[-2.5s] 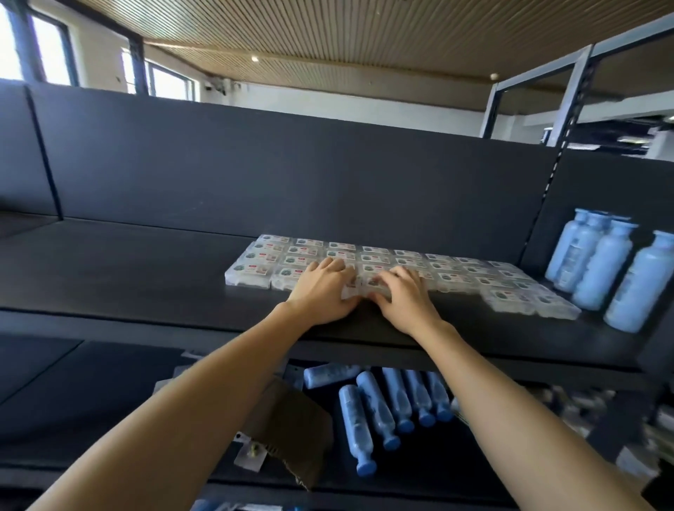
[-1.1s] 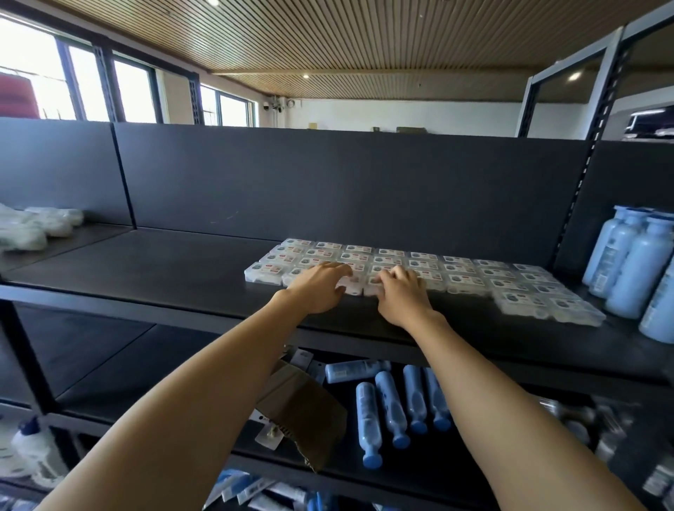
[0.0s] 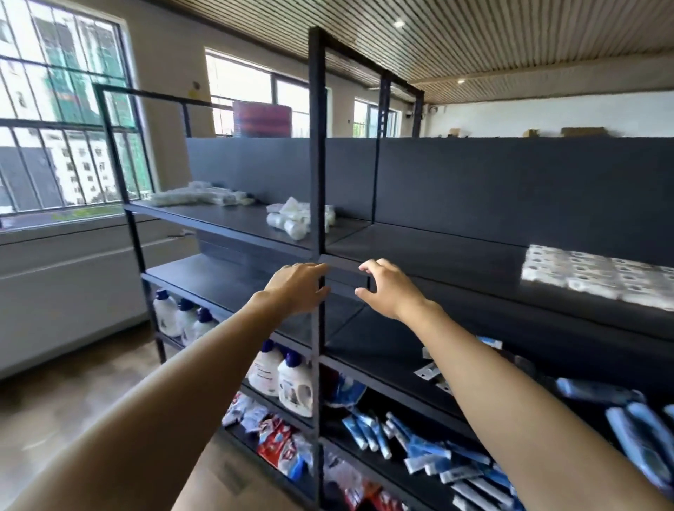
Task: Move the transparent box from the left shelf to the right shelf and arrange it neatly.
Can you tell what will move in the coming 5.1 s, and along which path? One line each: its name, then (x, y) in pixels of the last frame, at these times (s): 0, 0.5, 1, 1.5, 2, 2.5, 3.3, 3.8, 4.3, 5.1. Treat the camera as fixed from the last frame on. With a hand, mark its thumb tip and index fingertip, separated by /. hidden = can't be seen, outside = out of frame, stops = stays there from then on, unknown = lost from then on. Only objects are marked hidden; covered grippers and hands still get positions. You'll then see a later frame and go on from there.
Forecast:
transparent labeled box: hidden (276, 209) (276, 209) (276, 209) (276, 209) (276, 209) (262, 206) stops
transparent labeled box: hidden hidden hidden (292, 212) (292, 212) (292, 212) (285, 212) (281, 210) stops
left hand: (331, 287)/(330, 267) (265, 259)/(266, 242) (244, 224)/(244, 213) (247, 206)/(250, 199) (255, 205)/(261, 200) (269, 210)/(278, 201) (262, 210)/(262, 204) (257, 209)/(264, 201) (261, 208)/(262, 205) (258, 207)/(264, 196)
right hand: (357, 288)/(361, 267) (279, 259)/(284, 243) (255, 224)/(259, 215) (267, 205)/(271, 199) (269, 207)/(274, 201) (284, 207)/(289, 203) (270, 208)/(277, 206) (266, 208)/(273, 203) (265, 210)/(276, 202) (262, 212)/(267, 199)

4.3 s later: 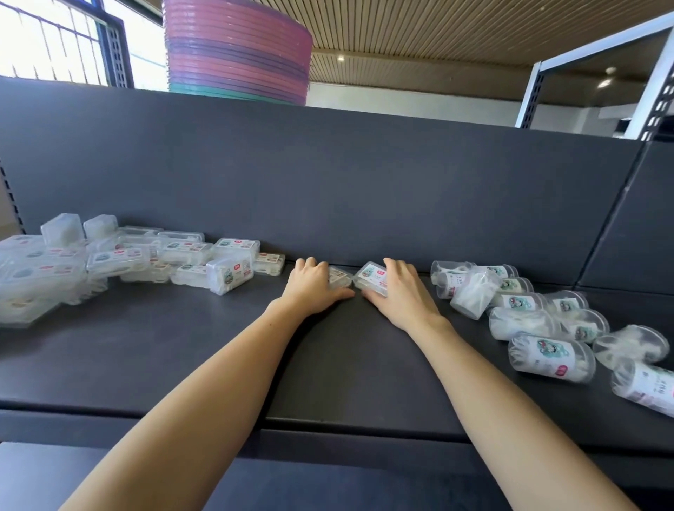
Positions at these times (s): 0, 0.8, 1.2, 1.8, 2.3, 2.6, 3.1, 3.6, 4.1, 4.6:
transparent labeled box: (336, 278) (399, 287) (492, 310) outside outside outside outside outside outside outside
transparent labeled box: (373, 278) (441, 298) (547, 343) outside outside outside outside outside outside outside
left hand: (353, 287)/(327, 272) (396, 300)/(405, 270) (475, 326)/(503, 280) outside outside outside outside outside outside outside
right hand: (365, 291)/(385, 267) (444, 323)/(450, 286) (545, 378)/(562, 328) outside outside outside outside outside outside outside

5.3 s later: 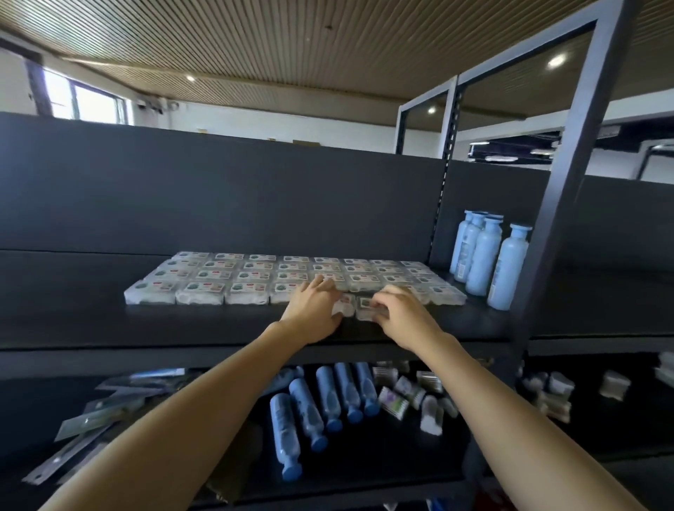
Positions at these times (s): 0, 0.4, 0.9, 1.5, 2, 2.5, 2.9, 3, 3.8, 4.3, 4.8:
transparent labeled box: (370, 309) (374, 301) (375, 295) (359, 297) (359, 297) (359, 297) hidden hidden hidden hidden hidden
left hand: (339, 312)/(343, 291) (340, 302)/(346, 290) (337, 298)/(344, 285) (337, 301)/(340, 281) (220, 301)/(220, 272) outside outside outside outside outside outside
right hand: (374, 315)/(371, 306) (382, 307)/(369, 292) (381, 303)/(368, 288) (377, 304)/(369, 283) (265, 307)/(263, 287) outside outside outside outside outside outside

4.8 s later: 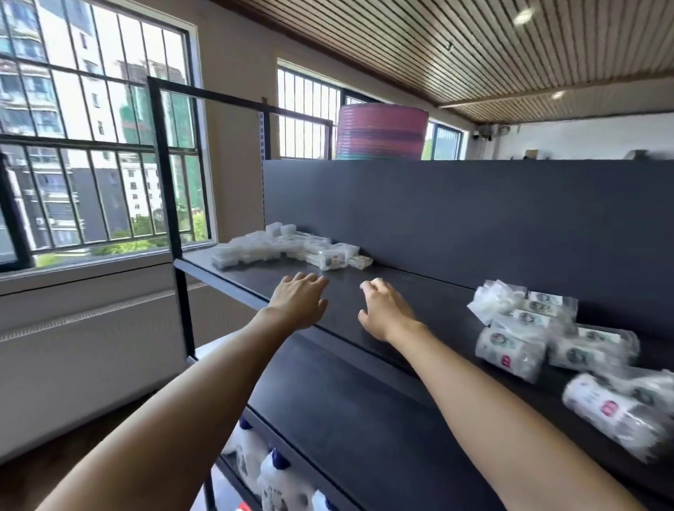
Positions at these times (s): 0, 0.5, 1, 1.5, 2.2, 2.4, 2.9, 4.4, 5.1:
transparent labeled box: (331, 259) (331, 259) (337, 259) (341, 264) (335, 284) (333, 284) (355, 285) hidden hidden
transparent labeled box: (360, 261) (360, 261) (355, 261) (366, 270) (363, 291) (361, 293) (389, 301) hidden hidden
transparent labeled box: hidden (344, 248) (344, 248) (334, 244) (324, 249) (324, 249) (324, 249) hidden hidden
left hand: (328, 297)/(326, 279) (327, 271)/(327, 258) (336, 260)/(333, 250) (335, 270)/(341, 257) (337, 293)/(339, 271) (336, 292)/(333, 275) (351, 294)/(360, 271) unknown
right hand: (362, 307)/(365, 285) (351, 277)/(355, 261) (351, 264)/(358, 255) (368, 274)/(371, 264) (355, 294)/(366, 283) (353, 296)/(363, 288) (372, 309)/(394, 287) unknown

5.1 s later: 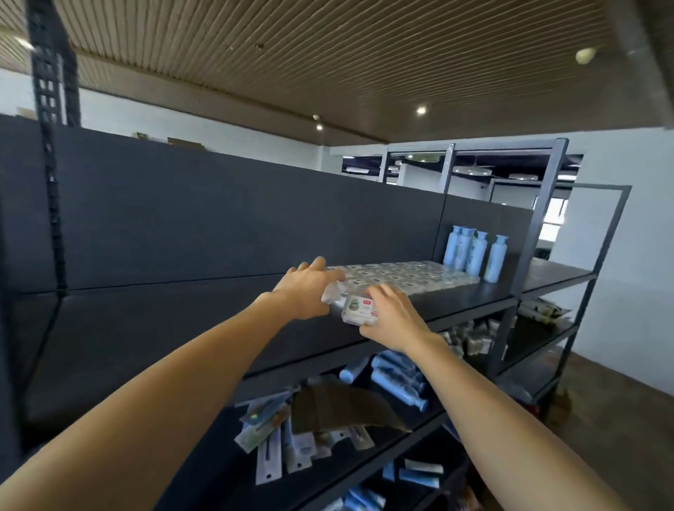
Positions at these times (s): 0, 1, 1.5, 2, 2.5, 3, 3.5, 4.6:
transparent labeled box: (334, 294) (435, 253) (449, 251) (441, 257) (445, 254) stops
transparent labeled box: (359, 310) (458, 259) (459, 258) (451, 259) stops
left hand: (323, 302)/(342, 275) (428, 257)/(422, 250) (437, 253)/(432, 251) (427, 264)/(423, 258) (426, 261)/(425, 259) (417, 261)/(426, 259) (433, 260)/(420, 258) (420, 259)/(420, 257)
right hand: (362, 325)/(365, 293) (448, 273)/(453, 262) (453, 265)/(449, 256) (449, 265)/(438, 258) (447, 261)/(436, 260) (446, 260)/(436, 258) (444, 262)/(435, 257) (442, 259)/(431, 254)

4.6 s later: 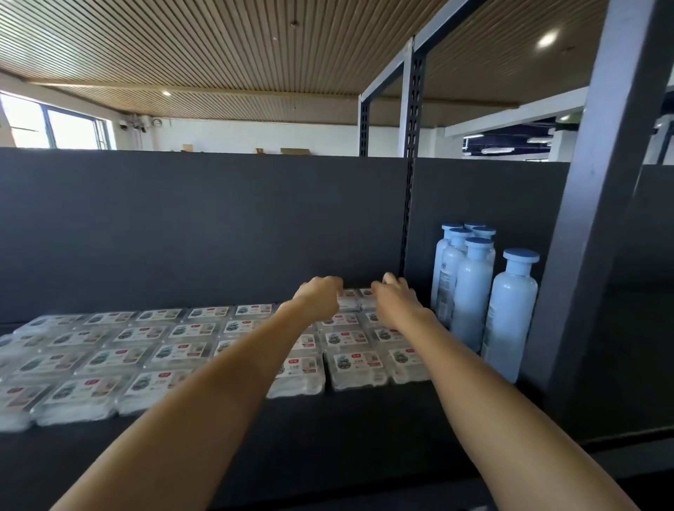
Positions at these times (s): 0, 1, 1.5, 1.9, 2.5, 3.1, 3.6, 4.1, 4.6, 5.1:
transparent labeled box: (345, 298) (321, 318) hidden hidden hidden hidden hidden hidden hidden hidden
transparent labeled box: (371, 297) (367, 319) hidden hidden hidden hidden hidden hidden hidden hidden
left hand: (325, 299)/(338, 292) (44, 378)/(49, 341) outside unknown
right hand: (391, 300)/(376, 287) (94, 369)/(97, 331) outside unknown

